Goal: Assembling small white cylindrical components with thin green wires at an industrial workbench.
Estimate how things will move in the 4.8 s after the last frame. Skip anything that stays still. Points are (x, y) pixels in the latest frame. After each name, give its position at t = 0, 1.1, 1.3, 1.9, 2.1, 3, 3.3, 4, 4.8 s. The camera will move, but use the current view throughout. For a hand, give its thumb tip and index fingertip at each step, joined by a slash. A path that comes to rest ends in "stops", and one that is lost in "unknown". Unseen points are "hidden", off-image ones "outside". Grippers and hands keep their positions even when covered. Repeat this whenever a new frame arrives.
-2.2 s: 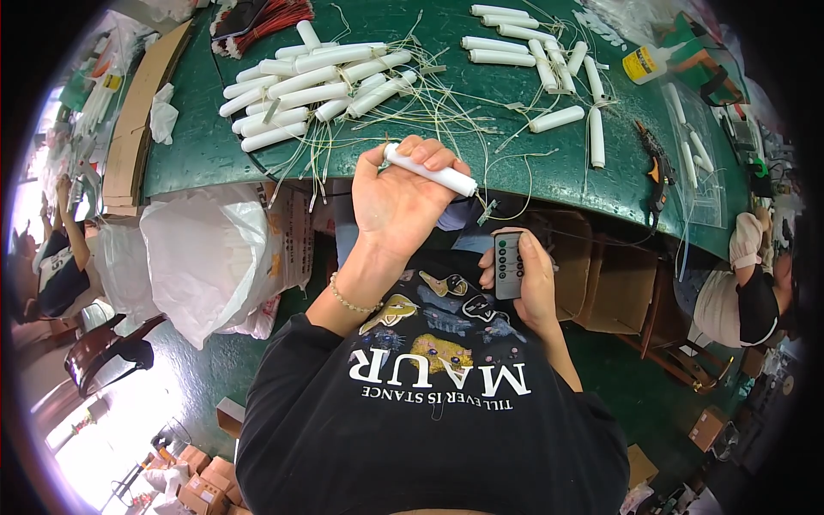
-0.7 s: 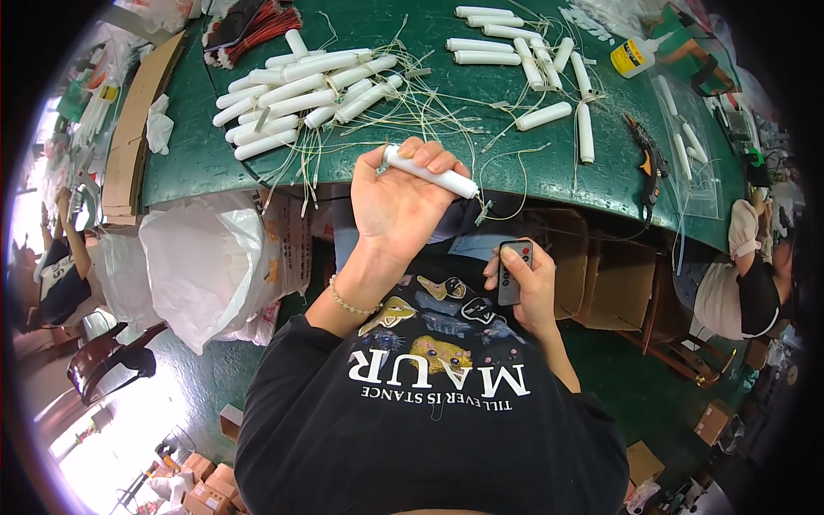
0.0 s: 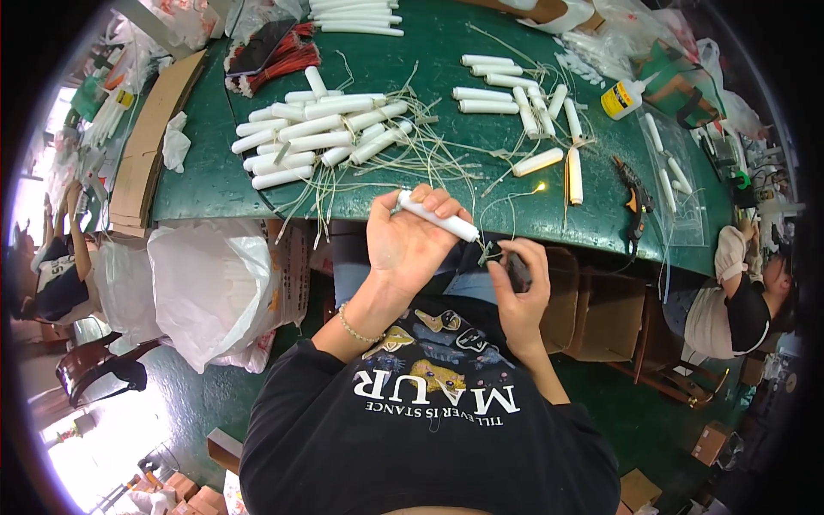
small grey remote control: (518, 272) (455, 85) (499, 105) (657, 73) (627, 111) (484, 233) (483, 232) (486, 228) (496, 281)
yellow and black batteries: hidden (375, 214) (379, 216) (379, 227) (378, 228) (419, 184) (421, 185) hidden hidden
white cylinder with thin wire: (438, 216) (306, 130) stops
white cylinder with thin wire: (489, 107) (487, 105) (486, 105) (664, 37) (631, 71) (449, 213) (449, 211) (453, 202) (422, 192)
left hand: (400, 190)/(413, 202) (353, 155)/(358, 153) (357, 153)/(367, 155) (356, 161)/(367, 164) (351, 156)/(362, 158) (398, 135)/(424, 134) (402, 147)/(426, 143) (430, 176)/(452, 188) (384, 164)/(407, 183)
right hand: (490, 264)/(503, 241) (445, 91)/(444, 68) (504, 111)/(497, 90) (647, 39)/(646, 38) (613, 80)/(609, 67) (462, 242)/(461, 215) (459, 239)/(461, 211) (458, 226)/(464, 200) (508, 254)/(489, 252)

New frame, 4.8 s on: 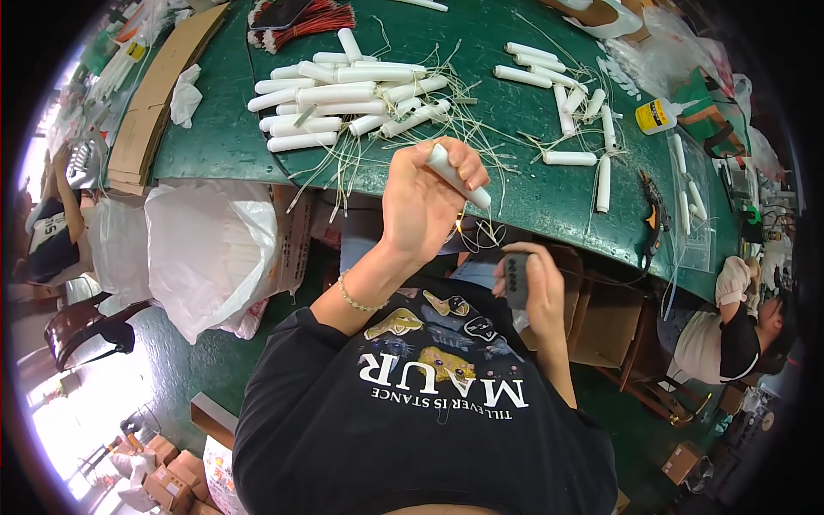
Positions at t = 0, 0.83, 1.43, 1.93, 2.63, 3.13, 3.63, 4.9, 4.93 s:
small grey remote control: (516, 279) (515, 217) (511, 127) (516, 65) (590, 178) (588, 168) (543, 239) (537, 221) (544, 216)
yellow and black batteries: hidden hidden (416, 183) (412, 163) (407, 163) (410, 164) (411, 174) (485, 202) (485, 198)
white cylinder with thin wire: (458, 178) (463, 177) (444, 141) (445, 75) (418, 66) stops
white cylinder with thin wire: (569, 158) (569, 158) (569, 158) (569, 158) (571, 154) (575, 154) (510, 210) (527, 195) (538, 192)
left hand: (426, 143)/(448, 167) (424, 144)/(437, 149) (412, 130)/(419, 130) (403, 128)/(410, 129) (404, 130)/(415, 133) (406, 129)/(416, 133) (389, 119)/(407, 127) (471, 143)/(487, 164) (466, 140)/(484, 159)
right hand: (533, 254)/(513, 248) (494, 211)/(505, 185) (464, 131)/(477, 92) (477, 47)/(482, 33) (582, 173)/(584, 155) (584, 168)/(582, 149) (521, 234)/(526, 183) (496, 211)/(509, 189) (501, 207)/(516, 187)

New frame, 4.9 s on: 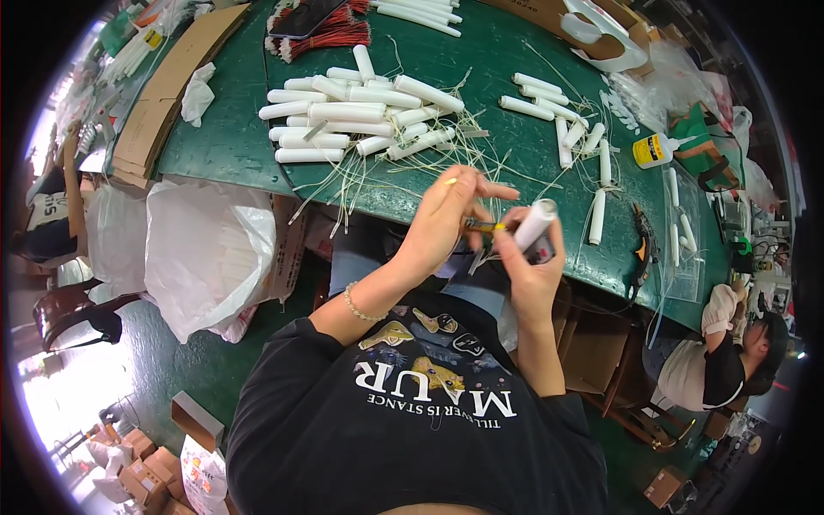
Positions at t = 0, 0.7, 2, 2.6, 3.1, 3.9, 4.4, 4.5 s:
small grey remote control: (537, 247) (506, 256) (501, 260) (507, 251) (558, 257) (497, 312) (503, 249) (500, 239)
yellow and black batteries: (482, 227) (438, 201) (472, 218) hidden hidden hidden hidden hidden
white cylinder with thin wire: (533, 225) (487, 239) (481, 239) (487, 232) (468, 231) (462, 235) (463, 211) (461, 206)
left hand: (469, 170)/(484, 189) (416, 131)/(436, 143) (463, 183)/(485, 190) (478, 207)/(504, 209) (446, 198)/(464, 217) (441, 204)/(452, 219) (432, 176)/(442, 180) (432, 169)/(438, 171)
right hand: (496, 237)/(513, 218) (481, 251)/(492, 222) (470, 255)/(483, 225) (476, 243)/(492, 215) (544, 245)/(560, 225) (514, 289)/(492, 282) (480, 238)/(495, 217) (474, 231)/(484, 213)

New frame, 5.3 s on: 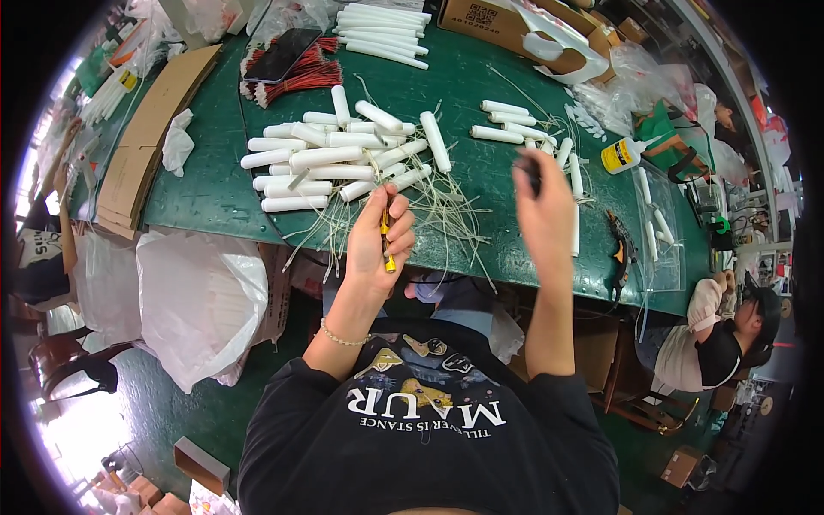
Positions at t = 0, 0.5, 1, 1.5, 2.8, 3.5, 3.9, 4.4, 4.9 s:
small grey remote control: (529, 174) (619, 270) (627, 343) (627, 301) (599, 285) (613, 289) (614, 291) (609, 289) (601, 294)
yellow and black batteries: (386, 239) (389, 245) (403, 264) (471, 291) hidden hidden hidden (503, 278) (505, 280)
white cylinder with thin wire: (575, 229) (602, 239) (584, 326) (624, 271) (585, 263) (611, 263) (617, 264) (612, 263) (600, 267)
left hand: (379, 188)/(391, 192) (384, 193)/(396, 196) (392, 197)/(412, 204) (513, 221)/(523, 233) (566, 221)/(575, 225) (560, 217)/(571, 219) (559, 222)/(570, 223) stops
right hand: (522, 174)/(532, 157) (609, 259)/(620, 254) (599, 345)/(617, 307) (649, 287)/(648, 267) (612, 260)/(608, 247) (635, 271)/(631, 255) (645, 278)/(638, 259) (642, 273)/(632, 255) (630, 275)/(623, 257)

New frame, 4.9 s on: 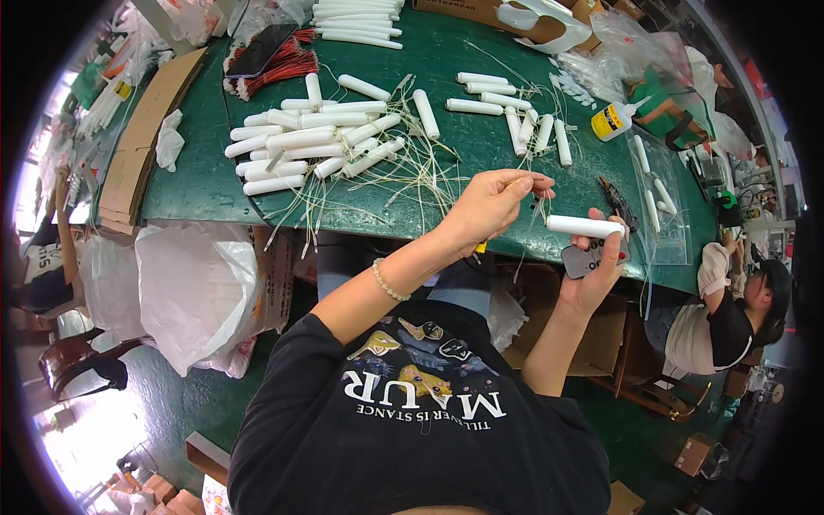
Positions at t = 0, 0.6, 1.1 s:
small grey remote control: (590, 257) (575, 253) (556, 251)
white cylinder with thin wire: (585, 227) (570, 208) (559, 197)
left hand: (530, 179)/(548, 186) (535, 193)/(552, 201) (525, 196)/(540, 204)
right hand: (620, 234)/(612, 216) (590, 229)/(593, 215) (579, 221)/(574, 209)

